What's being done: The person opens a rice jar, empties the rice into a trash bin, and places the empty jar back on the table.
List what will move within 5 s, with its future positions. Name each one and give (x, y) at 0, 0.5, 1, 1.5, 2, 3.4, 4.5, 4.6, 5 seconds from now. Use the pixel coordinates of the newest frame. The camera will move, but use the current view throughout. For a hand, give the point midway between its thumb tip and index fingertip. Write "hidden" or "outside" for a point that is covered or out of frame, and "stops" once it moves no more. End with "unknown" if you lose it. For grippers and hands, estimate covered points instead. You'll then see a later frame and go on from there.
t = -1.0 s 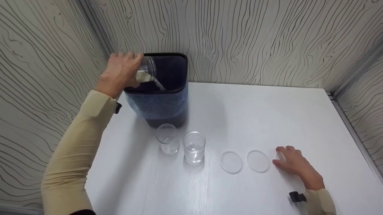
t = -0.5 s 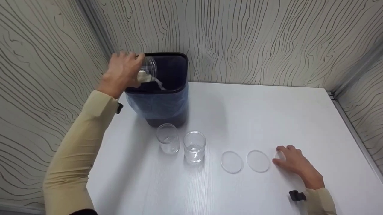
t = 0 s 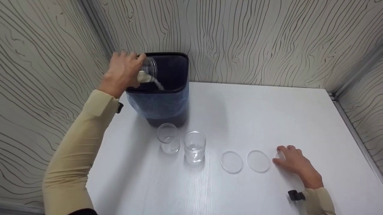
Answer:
clear plastic rice jar: (142, 69) (145, 69) (146, 69) (149, 72) (153, 74) (151, 68) (135, 100) (135, 105) (136, 122)
left hand: (145, 76) (147, 76) (149, 73) (157, 75) (160, 75) (156, 73) (140, 108) (140, 114) (141, 129)

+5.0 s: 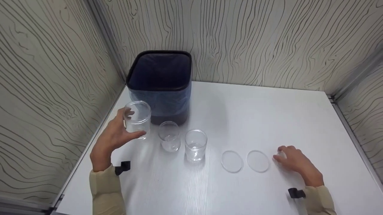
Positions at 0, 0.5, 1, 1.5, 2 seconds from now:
clear plastic rice jar: (138, 119) (142, 132) (143, 135) stops
left hand: (143, 126) (146, 137) (147, 141) (145, 143) (138, 140)

